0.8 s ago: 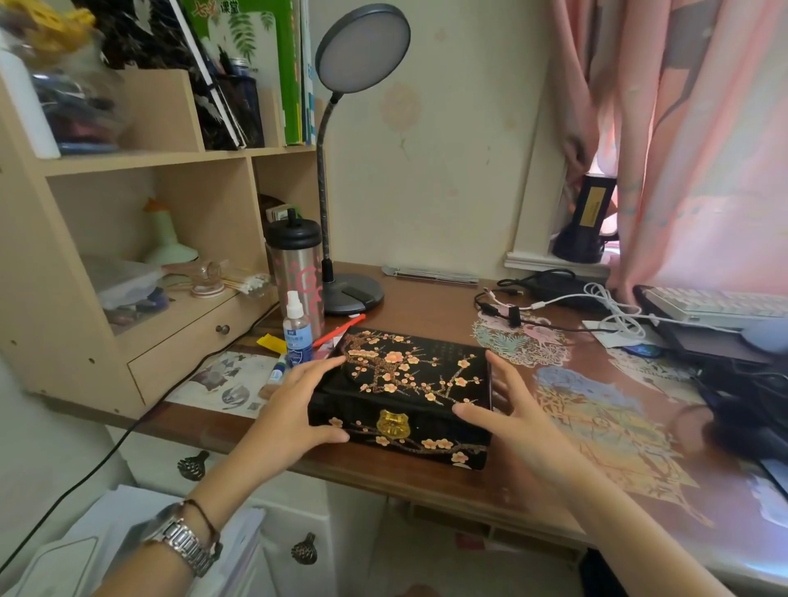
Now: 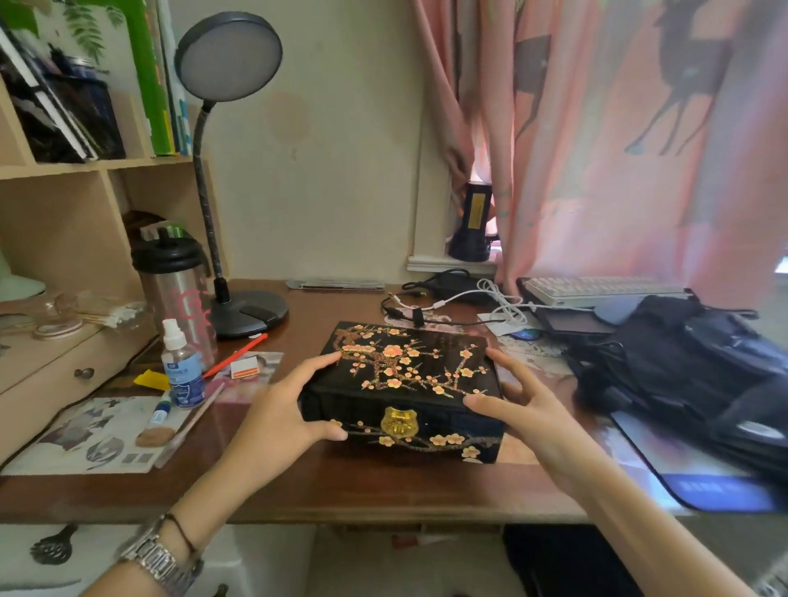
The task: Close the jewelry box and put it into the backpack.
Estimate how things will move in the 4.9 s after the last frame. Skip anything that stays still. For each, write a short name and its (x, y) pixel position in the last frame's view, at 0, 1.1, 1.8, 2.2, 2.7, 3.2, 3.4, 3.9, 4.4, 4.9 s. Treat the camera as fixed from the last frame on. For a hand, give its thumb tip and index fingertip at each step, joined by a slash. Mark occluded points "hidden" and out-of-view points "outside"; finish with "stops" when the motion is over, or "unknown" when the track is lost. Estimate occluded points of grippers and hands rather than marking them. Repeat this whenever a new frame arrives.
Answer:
black floral jewelry box: (404, 386) (692, 451) (701, 465) (717, 464) (717, 448) (715, 459) (713, 460) (707, 458) (692, 455) (676, 455)
black backpack: (689, 375) (689, 375) (689, 375) (689, 375) (689, 375) (735, 387) (736, 388) (735, 393) stops
left hand: (347, 438)/(345, 353) (601, 479)/(617, 396) (605, 483)/(627, 404) (622, 463)/(626, 394) (759, 377)/(776, 354) (774, 447)/outside (772, 449)/outside (776, 404)/outside (740, 384)/outside (762, 342)/outside
right hand: (471, 402)/(481, 347) outside outside outside outside (773, 505)/outside (770, 505)/outside (774, 508)/outside (783, 516)/outside (766, 534)/outside

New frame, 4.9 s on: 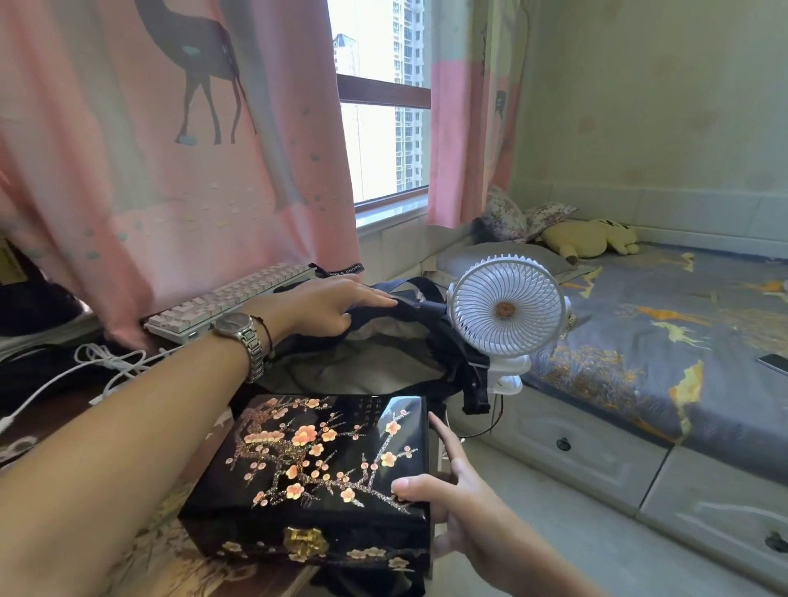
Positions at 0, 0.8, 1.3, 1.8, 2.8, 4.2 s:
black floral jewelry box: (316, 478) (361, 411) (357, 384) (354, 367) (357, 362) (354, 372)
black backpack: (367, 347) (333, 341) (330, 349) (333, 355) (338, 357) (337, 360)
left hand: (346, 310)/(400, 298) (343, 289)/(396, 286) (338, 291)/(402, 278) (337, 285)/(393, 278) (350, 297)/(402, 284) (348, 336)/(391, 305)
right hand: (390, 512)/(412, 413) (427, 437)/(462, 364) (392, 395)/(446, 352) (362, 366)/(436, 342) (341, 384)/(409, 335) (393, 375)/(405, 348)

